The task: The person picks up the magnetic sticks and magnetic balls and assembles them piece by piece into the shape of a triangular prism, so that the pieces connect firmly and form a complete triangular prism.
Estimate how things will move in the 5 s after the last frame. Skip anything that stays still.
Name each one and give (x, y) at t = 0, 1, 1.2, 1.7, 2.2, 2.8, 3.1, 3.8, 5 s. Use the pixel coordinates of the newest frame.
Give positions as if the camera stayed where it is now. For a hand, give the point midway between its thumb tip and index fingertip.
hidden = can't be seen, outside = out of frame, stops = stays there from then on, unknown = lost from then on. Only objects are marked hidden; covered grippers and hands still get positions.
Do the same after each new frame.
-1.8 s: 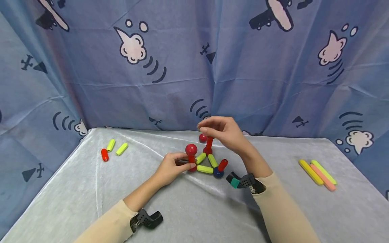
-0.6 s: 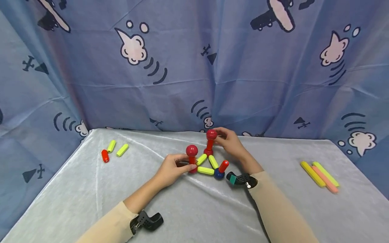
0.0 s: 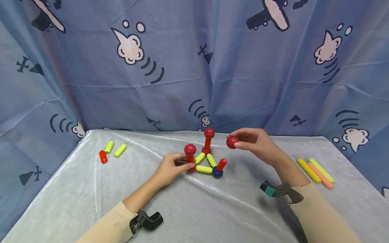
red magnetic ball: (232, 142) (226, 154) (225, 153) (226, 154) (226, 154) (226, 154) (226, 154) hidden (224, 154)
long yellow magnetic stick: (309, 170) (309, 170) (309, 170) (305, 167) (303, 165) (256, 143) (217, 138) (206, 159) (207, 161)
left hand: (200, 161) (201, 161) (201, 162) (202, 162) (197, 151) stops
right hand: (237, 140) (228, 157) (229, 155) (284, 156) (305, 166) (257, 136) (221, 131) (207, 157) (224, 154)

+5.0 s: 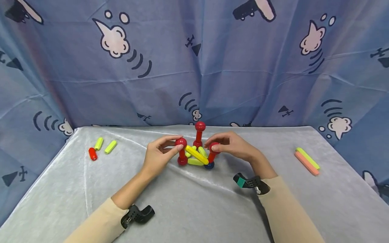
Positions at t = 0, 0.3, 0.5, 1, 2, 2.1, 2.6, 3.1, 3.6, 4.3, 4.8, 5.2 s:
magnetic stick-and-ball structure: (197, 153) (197, 153) (197, 153) (197, 152) (196, 149) (196, 149) (192, 147) stops
red magnetic ball: (214, 146) (215, 148) (215, 148) (215, 147) (212, 136) (212, 134) (204, 131) (208, 133) (207, 129) (206, 127) (199, 123) (196, 122)
long yellow magnetic stick: (197, 155) (197, 155) (197, 155) (197, 154) (198, 150) (199, 150) (199, 147) (198, 147) (203, 147) (201, 144) (199, 142) (200, 139)
left hand: (189, 142) (188, 142) (188, 142) (189, 141) (191, 144) (192, 146) (196, 153) (196, 155) (203, 157) (184, 143) (188, 151) (190, 152)
right hand: (214, 147) (215, 153) (211, 160) (209, 161) (213, 154) (214, 153) (213, 145) (212, 146) (213, 144) (204, 163) (209, 160) (213, 155)

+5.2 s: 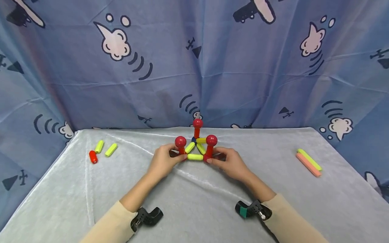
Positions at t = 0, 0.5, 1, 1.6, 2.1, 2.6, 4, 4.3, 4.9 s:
long peach magnetic stick: (308, 165) (308, 165) (308, 165) (271, 160) (240, 156) (203, 135) (198, 145) (198, 145) (196, 149)
left hand: (192, 154) (192, 148) (190, 139) (191, 139) (191, 138) stops
right hand: (215, 157) (238, 147) (305, 154) unknown

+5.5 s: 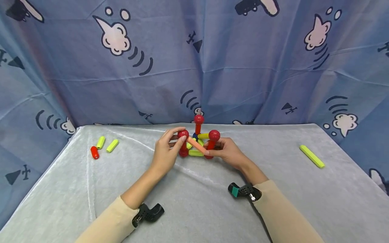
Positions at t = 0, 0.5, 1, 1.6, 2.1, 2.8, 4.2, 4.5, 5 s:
magnetic stick-and-ball structure: (198, 143) (198, 143) (201, 142) (199, 142) (197, 144) (193, 149) (197, 150) stops
red magnetic ball: (199, 119) (199, 119) (195, 119) (190, 121) (187, 123) (179, 133) (182, 135) (183, 138) (184, 138)
long yellow magnetic stick: (204, 136) (204, 136) (204, 132) (202, 133) (198, 135) (192, 139) (194, 141) stops
long peach magnetic stick: (198, 146) (198, 145) (206, 145) (205, 145) (202, 147) (203, 148) (206, 146) stops
left hand: (193, 133) (194, 133) (202, 141) (203, 142) (187, 137) (188, 145) (191, 152) (194, 152) (194, 152)
right hand: (211, 150) (211, 150) (219, 144) (217, 144) (214, 146) (210, 146) (208, 150) (216, 153) (295, 139)

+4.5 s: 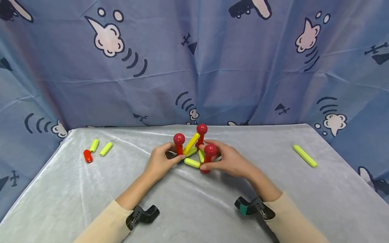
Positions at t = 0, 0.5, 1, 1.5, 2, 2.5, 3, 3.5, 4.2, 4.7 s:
long lime magnetic stick: (305, 156) (301, 152) (297, 150) (271, 127) (211, 122) (192, 142) (193, 152) stops
left hand: (189, 154) (190, 154) (187, 139) (188, 137) (188, 137) (188, 138) (188, 137) (188, 137) (188, 138) (191, 146)
right hand: (211, 154) (288, 139) (302, 147) (273, 115) (216, 108) (191, 132) (194, 145) (193, 148) (193, 146) (218, 129)

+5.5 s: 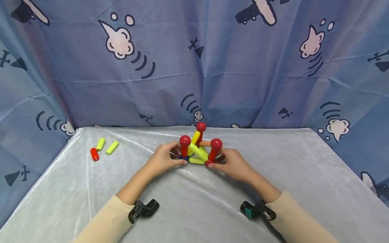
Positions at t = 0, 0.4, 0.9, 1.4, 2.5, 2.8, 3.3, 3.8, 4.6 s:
red magnetic ball: (185, 141) (184, 141) (184, 141) (184, 141) hidden hidden hidden (182, 135) (195, 131)
long yellow magnetic stick: (195, 138) (195, 138) (195, 138) (195, 138) hidden hidden hidden (197, 136) (203, 143)
long peach magnetic stick: (205, 144) (205, 144) (205, 144) (205, 144) (205, 144) (205, 144) hidden hidden (206, 154)
short lime magnetic stick: (112, 147) (112, 147) (115, 145) (134, 136) (201, 138) (203, 140) (203, 143) (195, 143) (196, 141)
left hand: (193, 157) (171, 143) (119, 142) (144, 136) (210, 140) (210, 143) (210, 145) (194, 137) (207, 143)
right hand: (215, 163) (215, 162) (215, 161) (215, 161) (215, 162) (221, 151) (221, 144) (214, 151) (221, 140)

